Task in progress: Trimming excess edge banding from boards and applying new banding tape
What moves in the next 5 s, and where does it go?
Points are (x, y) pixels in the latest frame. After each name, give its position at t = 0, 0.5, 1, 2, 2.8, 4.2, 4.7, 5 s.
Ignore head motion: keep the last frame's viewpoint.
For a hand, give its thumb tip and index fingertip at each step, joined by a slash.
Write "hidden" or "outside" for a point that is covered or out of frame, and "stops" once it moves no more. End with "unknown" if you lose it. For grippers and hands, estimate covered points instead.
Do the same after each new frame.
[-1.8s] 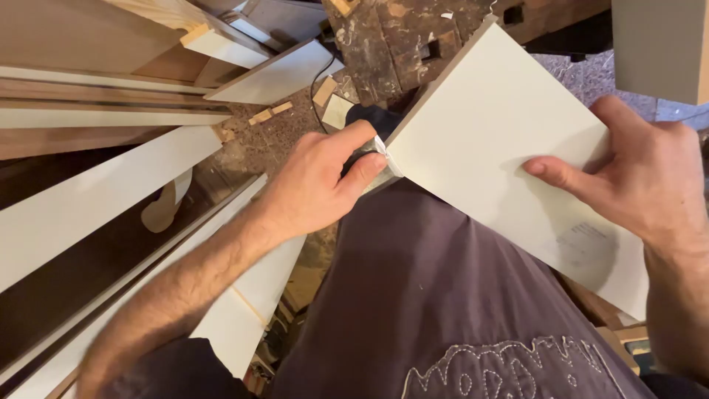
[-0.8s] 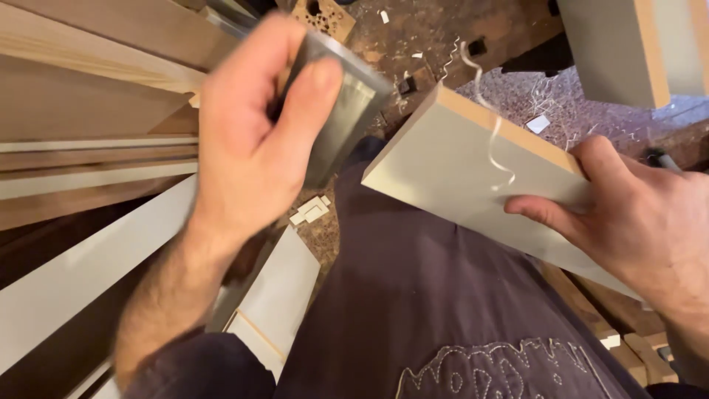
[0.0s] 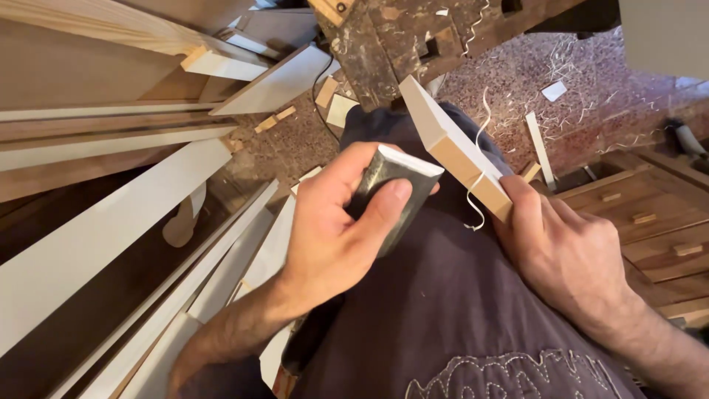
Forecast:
wide chisel with dark wooden handle: (390, 199) (390, 190) (389, 183) (359, 243) (347, 201) (412, 225) (398, 228) (373, 187)
white laminated board: (465, 161) (459, 161) (462, 173) (523, 195) outside hidden hidden hidden
white laminated board: hidden hidden hidden hidden hidden (541, 146) (568, 170) (563, 194)
left hand: (407, 183)/(419, 164) (409, 176)/(418, 163) (417, 179)/(404, 186) (411, 239)/(363, 211) (399, 140)/(431, 184) (480, 181)/(431, 243) (412, 200)/(404, 219) (383, 157)/(368, 168)
right hand: (506, 206)/(513, 183) (503, 212)/(506, 183) (505, 209)/(497, 185) (509, 221)/(491, 210) outside outside/(695, 56) (585, 109)/(582, 114) (577, 150)/(593, 154)

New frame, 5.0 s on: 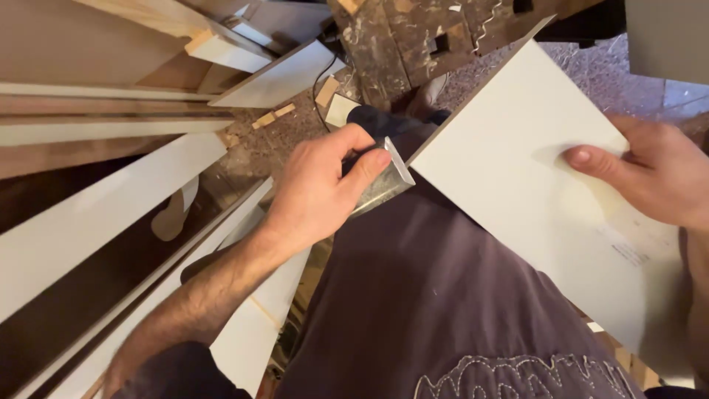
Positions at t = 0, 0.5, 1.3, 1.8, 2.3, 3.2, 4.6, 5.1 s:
wide chisel with dark wooden handle: (374, 183) (399, 173) (435, 113) (441, 168) (461, 162) (453, 153) (505, 251) (390, 199)
white laminated board: (559, 199) (565, 211) (538, 147) (510, 158) (510, 155) (504, 162) (500, 164) (550, 144)
left hand: (386, 152)/(370, 164) (414, 152)/(391, 153) (438, 50)/(419, 81) (461, 158)/(461, 160) (485, 146)/(488, 136) (485, 146)/(454, 166) (541, 190)/(494, 199) (414, 173)/(426, 174)
right hand: (574, 156)/(589, 161) (565, 170)/(569, 154) (559, 194)/(616, 189) (529, 214)/(551, 185) (526, 206)/(545, 179) (510, 200)/(519, 167) (488, 130)/(464, 137) (596, 133)/(619, 149)

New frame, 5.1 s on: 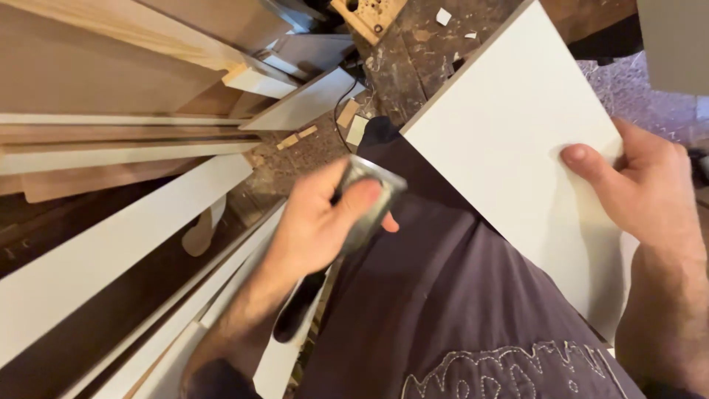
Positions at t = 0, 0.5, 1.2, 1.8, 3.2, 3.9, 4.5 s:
wide chisel with dark wooden handle: (363, 208) (370, 190) (382, 169) (376, 94) (380, 195) (347, 235) (333, 208)
white laminated board: (532, 161) (541, 165) (525, 177) (505, 169) (506, 221) (514, 227) (528, 230)
left hand: (380, 186)/(396, 188) (385, 162)/(396, 170) (398, 145)/(358, 163) (399, 30)/(416, 57) (414, 197)/(380, 217) (405, 243)/(352, 234) (388, 178)/(391, 194)
right hand: (570, 151)/(596, 164) (575, 156)/(619, 175) (545, 187)/(609, 179) (545, 225)/(600, 209) (505, 237)/(497, 211) (505, 246)/(493, 232) (522, 257)/(499, 226)

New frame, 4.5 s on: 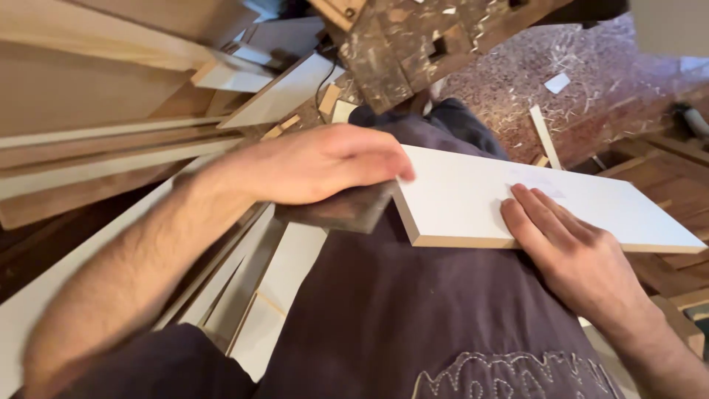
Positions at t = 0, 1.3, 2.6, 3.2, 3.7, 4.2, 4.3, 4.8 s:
wide chisel with dark wooden handle: (338, 211) (364, 160) (516, 50) (517, 43) (382, 193) (422, 196) (436, 192) (669, 91)
white laminated board: (537, 205) outside outside hidden hidden hidden hidden hidden
white laminated board: hidden hidden outside outside (561, 220) (573, 244) (574, 240) (597, 241)
left hand: (398, 171)/(399, 188) (346, 93)/(390, 118) outside/(507, 33) (537, 9)/(525, 40) (393, 179)/(401, 172) (437, 188)/(419, 184) (454, 186)/(430, 184) (708, 43)/(639, 70)
right hand: (538, 237)/(512, 206) outside outside unknown

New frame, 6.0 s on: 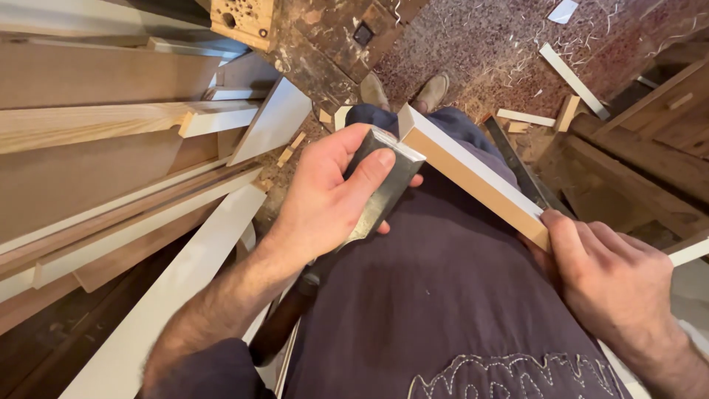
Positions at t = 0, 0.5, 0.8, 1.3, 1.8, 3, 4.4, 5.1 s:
wide chisel with dark wooden handle: (377, 186) (373, 193) (361, 189) (397, 266) (386, 273) (343, 174) (387, 52) (349, 197)
white laminated board: (504, 188) (503, 210) (516, 224) (440, 193) (410, 236) (517, 132) (512, 167) (541, 169)
left hand: (393, 154)/(405, 157) (400, 175)/(393, 185) (391, 184)/(345, 188) (427, 219)/(424, 215) (399, 232)/(411, 213) (344, 134)/(356, 142) outside/(335, 33) (348, 170)/(344, 183)
right hand: (532, 236)/(554, 220) (529, 240)/(531, 216) (532, 248)/(521, 224) (501, 259)/(495, 223) (444, 121)/(431, 124) (519, 100)/(590, 76) (517, 154)/(578, 101) (575, 174)/(604, 130)

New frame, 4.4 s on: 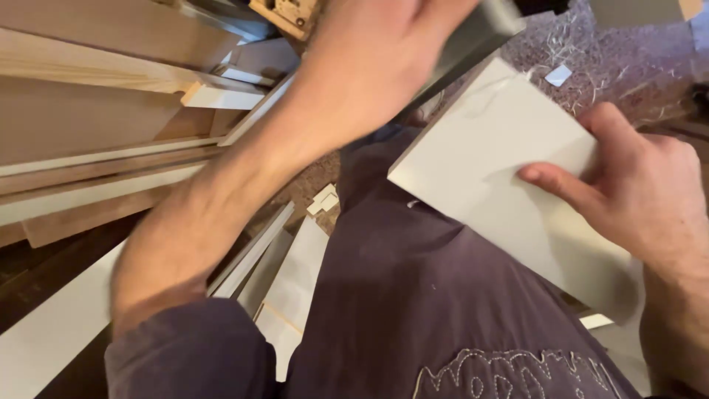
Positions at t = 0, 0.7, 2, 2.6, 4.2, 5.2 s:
wide chisel with dark wooden handle: (471, 44) (378, 180) (371, 180) (313, 201) (351, 198) (343, 213)
white laminated board: (521, 188) (547, 194) (451, 173) (482, 206) outside (434, 130)
left hand: outside/(424, 17) (386, 152)/(375, 166) (385, 168)/(392, 173) (365, 182)/(303, 184) (412, 174)/(454, 155) (391, 166)/(370, 213)
right hand: (529, 177)/(590, 140) (578, 204)/(609, 170) (460, 203)/(478, 187) (467, 212)/(457, 199) outside (554, 91)/(523, 36)

